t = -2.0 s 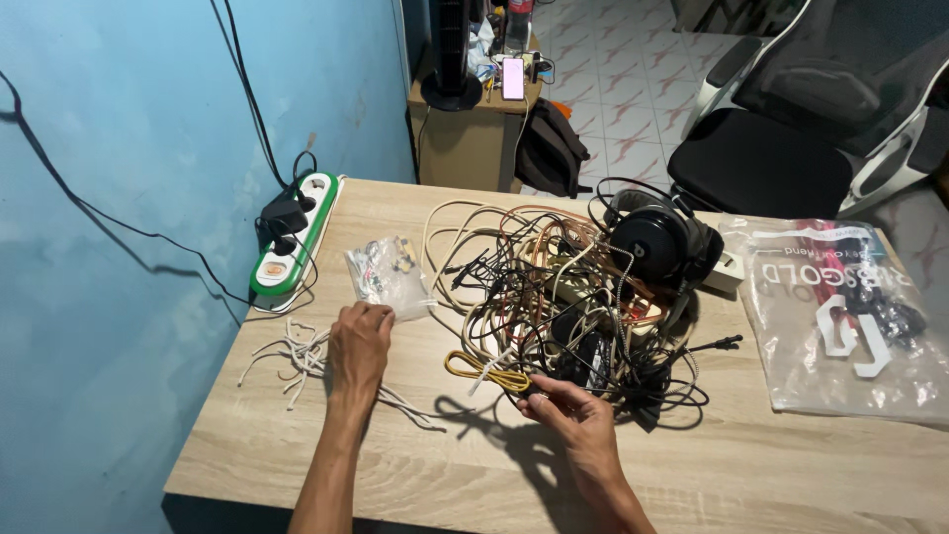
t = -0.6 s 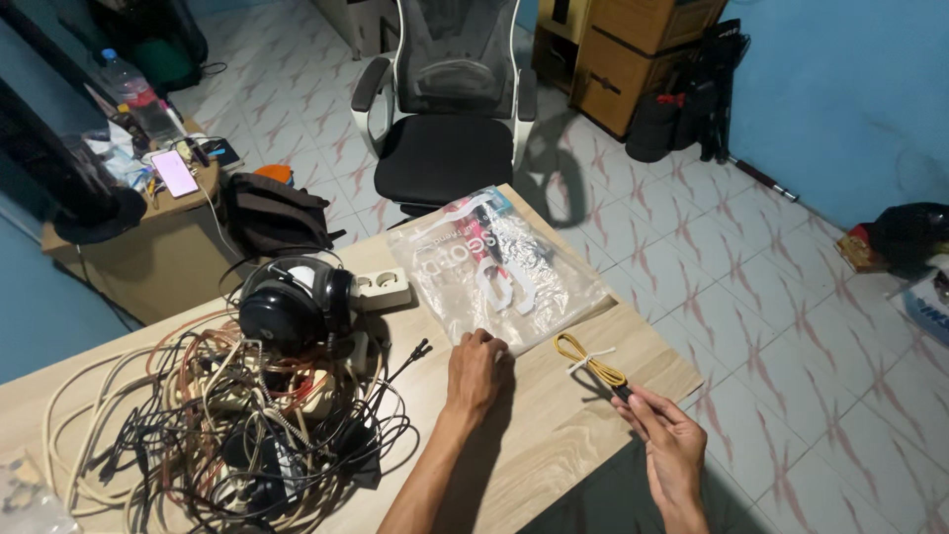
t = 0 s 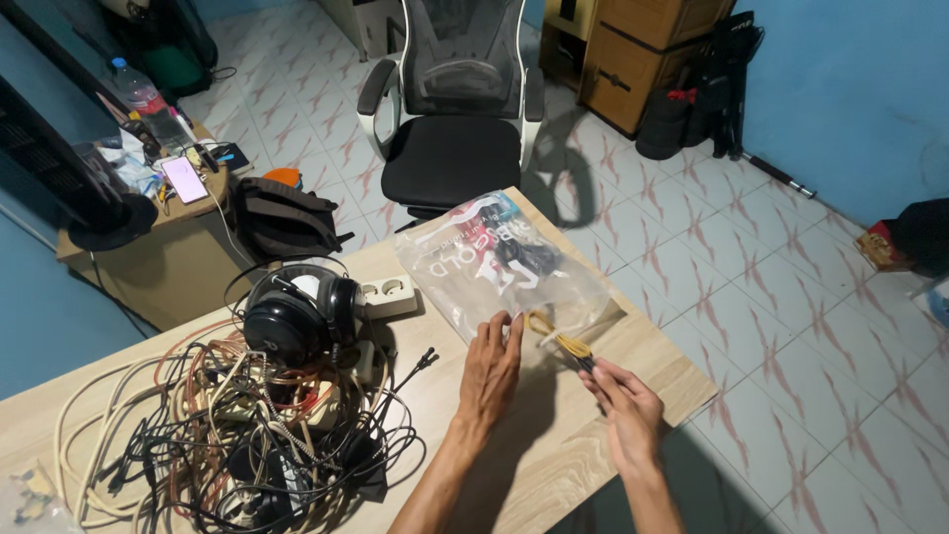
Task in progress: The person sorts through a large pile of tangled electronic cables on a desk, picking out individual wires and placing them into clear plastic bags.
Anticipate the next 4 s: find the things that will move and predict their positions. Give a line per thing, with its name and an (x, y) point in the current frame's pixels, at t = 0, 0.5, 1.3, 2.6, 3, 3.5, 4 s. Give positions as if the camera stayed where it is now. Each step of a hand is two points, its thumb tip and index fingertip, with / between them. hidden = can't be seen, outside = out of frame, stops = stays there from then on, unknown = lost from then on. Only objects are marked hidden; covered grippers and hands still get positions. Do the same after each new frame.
large clear plastic bag with white logo: (504, 270) (497, 263) (489, 264) (479, 293) stops
left hand: (503, 353)/(517, 316) (507, 361)/(519, 316) (512, 375)/(524, 322) (318, 428)/(303, 400) (286, 507)/(241, 466) outside/(126, 523) outside/(145, 526)
right hand: (599, 373)/(597, 362) (537, 265)/(529, 259) (512, 251)/(507, 245) (406, 374)/(405, 349) (265, 469)/(263, 438) (269, 483)/(287, 457) (288, 457)/(297, 453)

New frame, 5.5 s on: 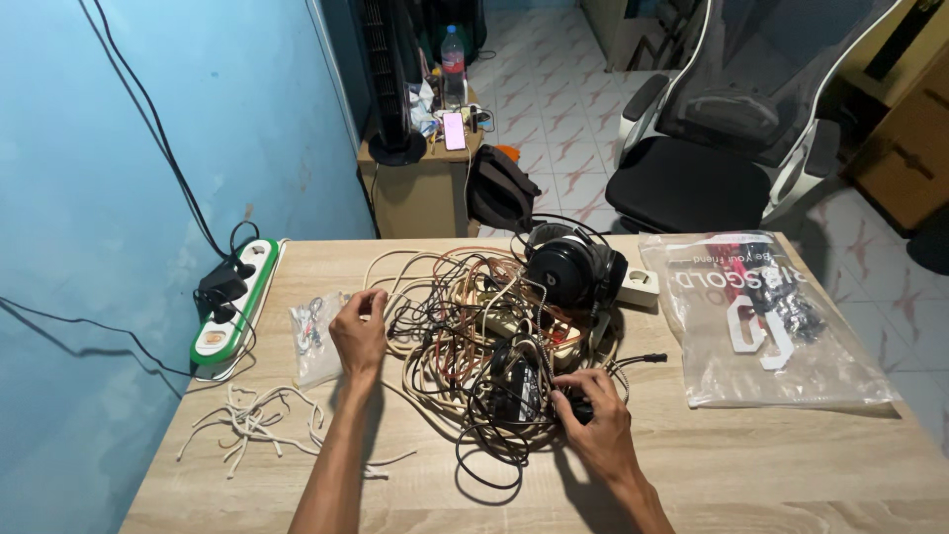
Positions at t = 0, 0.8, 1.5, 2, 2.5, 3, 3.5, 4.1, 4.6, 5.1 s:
short white USB cable: hidden (505, 353) (528, 472) (534, 483) (559, 477) (536, 466) (515, 454) (519, 490) (543, 476) (546, 478)
left hand: (380, 295)/(378, 291) (484, 354)/(485, 327) (511, 472)/(513, 460) (514, 494)/(511, 483) (508, 502)/(509, 475) (460, 452)/(460, 437) (477, 474)/(478, 452) (463, 474)/(464, 447) (495, 490)/(496, 476) (554, 488)/(552, 473)
right hand: (555, 397)/(555, 386) (525, 375)/(513, 370) (546, 476)/(551, 477) (555, 486)/(558, 474) (617, 496)/(614, 464) (610, 472)/(609, 457) (552, 477)/(550, 460) (568, 496)/(560, 473) (596, 478)/(595, 458) (591, 481)/(589, 466)

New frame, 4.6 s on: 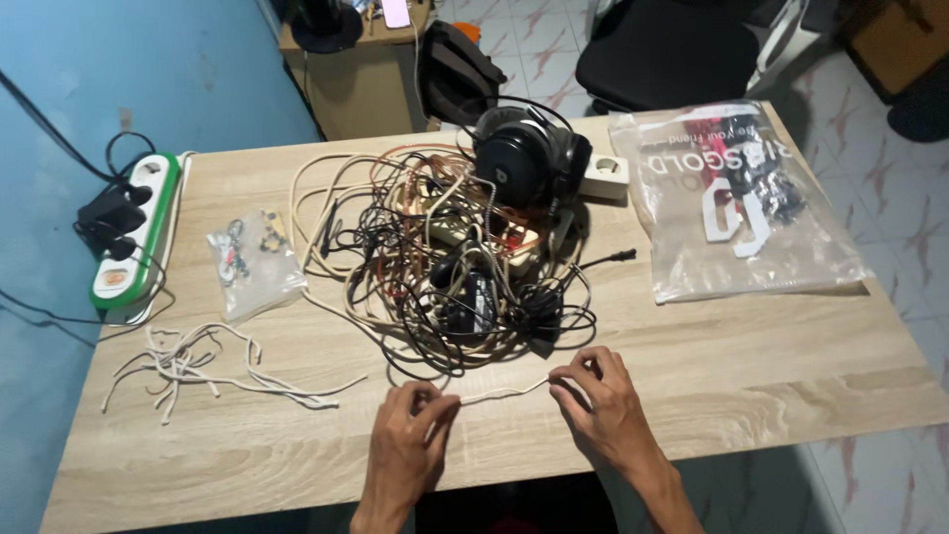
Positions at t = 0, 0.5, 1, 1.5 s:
left hand: (453, 413)/(452, 399) (512, 406)/(510, 392) (515, 401)/(509, 390) (508, 392)/(502, 380)
right hand: (556, 392)/(555, 372) (551, 395)/(549, 380) (525, 401)/(530, 388) (520, 396)/(523, 381)

